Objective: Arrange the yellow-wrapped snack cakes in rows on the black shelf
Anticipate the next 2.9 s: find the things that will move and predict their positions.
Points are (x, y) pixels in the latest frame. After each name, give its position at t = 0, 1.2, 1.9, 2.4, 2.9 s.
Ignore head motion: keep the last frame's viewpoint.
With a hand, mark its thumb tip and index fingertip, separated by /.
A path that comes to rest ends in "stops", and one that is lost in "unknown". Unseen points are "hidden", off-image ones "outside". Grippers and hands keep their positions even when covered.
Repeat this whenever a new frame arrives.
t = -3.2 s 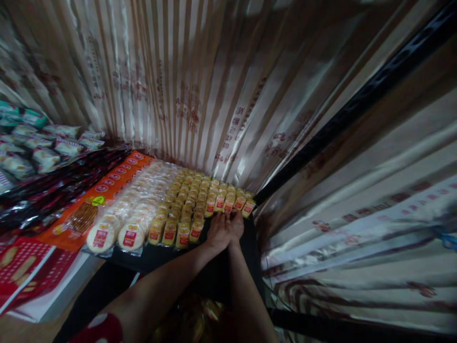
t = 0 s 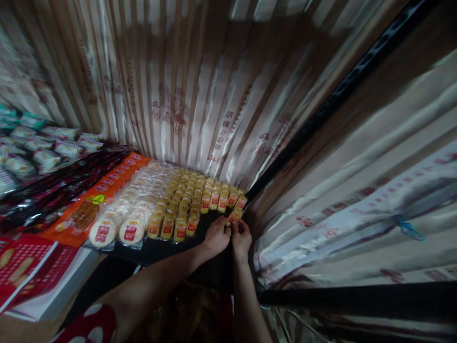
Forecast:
yellow-wrapped snack cake: (235, 215) (230, 203) stops
left hand: (226, 229)/(229, 220) (227, 217)/(227, 211) (225, 229)/(227, 224) (167, 262)/(179, 243) (169, 262)/(179, 240)
right hand: (235, 222)/(235, 220) (231, 207)/(232, 210) (231, 214)/(232, 212) (188, 237)/(188, 229) (185, 236)/(188, 227)

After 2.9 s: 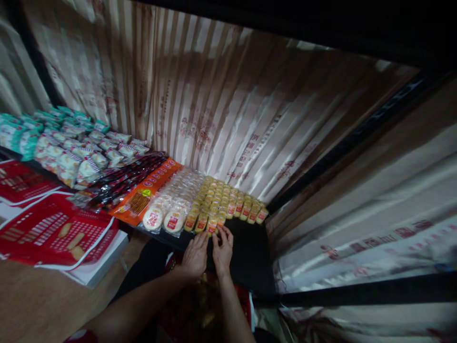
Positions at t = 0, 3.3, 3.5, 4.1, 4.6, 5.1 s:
yellow-wrapped snack cake: hidden (198, 286) (204, 288) (221, 269) (245, 237) (245, 213)
right hand: (217, 234)/(217, 227) (208, 296)/(205, 287) (215, 291)/(209, 280) (228, 279)/(228, 269) (243, 245)/(245, 240) (246, 221)/(245, 221)

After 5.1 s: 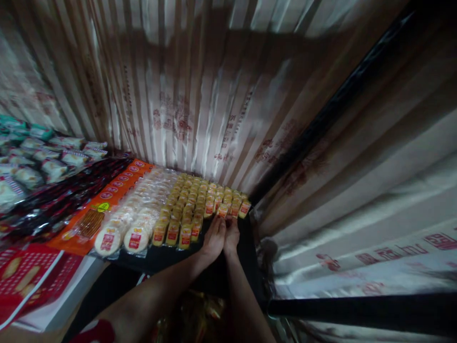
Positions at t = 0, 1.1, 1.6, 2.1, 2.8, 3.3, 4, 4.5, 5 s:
yellow-wrapped snack cake: hidden hidden hidden hidden (191, 301) (200, 278) (221, 260) (231, 221) (227, 214)
left hand: (222, 224)/(224, 218) (210, 258)/(218, 254) (192, 341)/(195, 337) unknown
right hand: (224, 220)/(225, 219) (219, 254)/(217, 246) unknown

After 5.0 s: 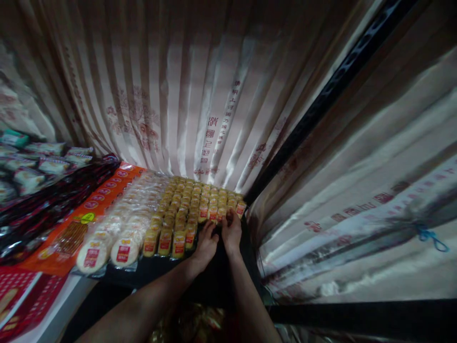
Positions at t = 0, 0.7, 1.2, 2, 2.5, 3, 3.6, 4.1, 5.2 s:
yellow-wrapped snack cake: hidden hidden hidden hidden hidden hidden (183, 322) (209, 267) (204, 220)
left hand: (216, 236)/(217, 225) (213, 240)/(218, 233) (207, 292)/(217, 291) unknown
right hand: (225, 218)/(229, 211) (225, 227)/(221, 221) (216, 269)/(213, 258) unknown

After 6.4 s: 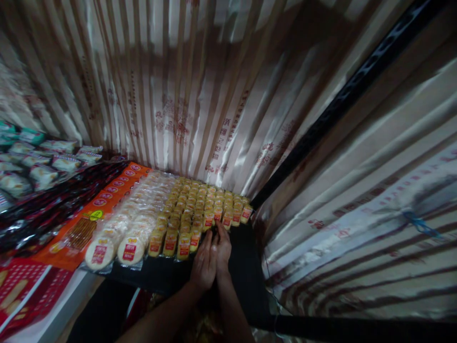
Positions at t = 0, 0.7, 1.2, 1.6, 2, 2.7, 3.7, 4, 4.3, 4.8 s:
left hand: (214, 247)/(215, 236) (214, 248)/(216, 237) (214, 247)/(214, 235) (213, 246)/(212, 233) (214, 247)/(212, 234) (205, 278)/(212, 258) (177, 272)/(186, 251) (179, 271)/(186, 250) stops
right hand: (218, 234)/(215, 222) (229, 232)/(227, 221) (227, 230)/(225, 220) (217, 234)/(210, 223) (216, 234)/(208, 225) (216, 268)/(210, 258) (200, 260)/(195, 241) (200, 260)/(194, 241) (200, 261)/(194, 242) (196, 261)/(194, 245)

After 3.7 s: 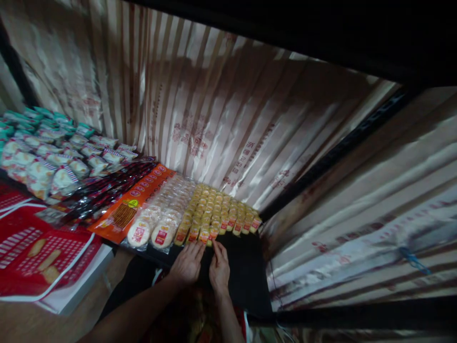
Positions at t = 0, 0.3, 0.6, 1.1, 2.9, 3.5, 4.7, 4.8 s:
right hand: (216, 255)/(213, 239) (216, 255)/(212, 239) (216, 256)/(212, 239) (215, 254)/(213, 241) (186, 225)/(197, 212) (189, 223)/(197, 213) (197, 210)/(205, 203) (197, 208)/(207, 202)

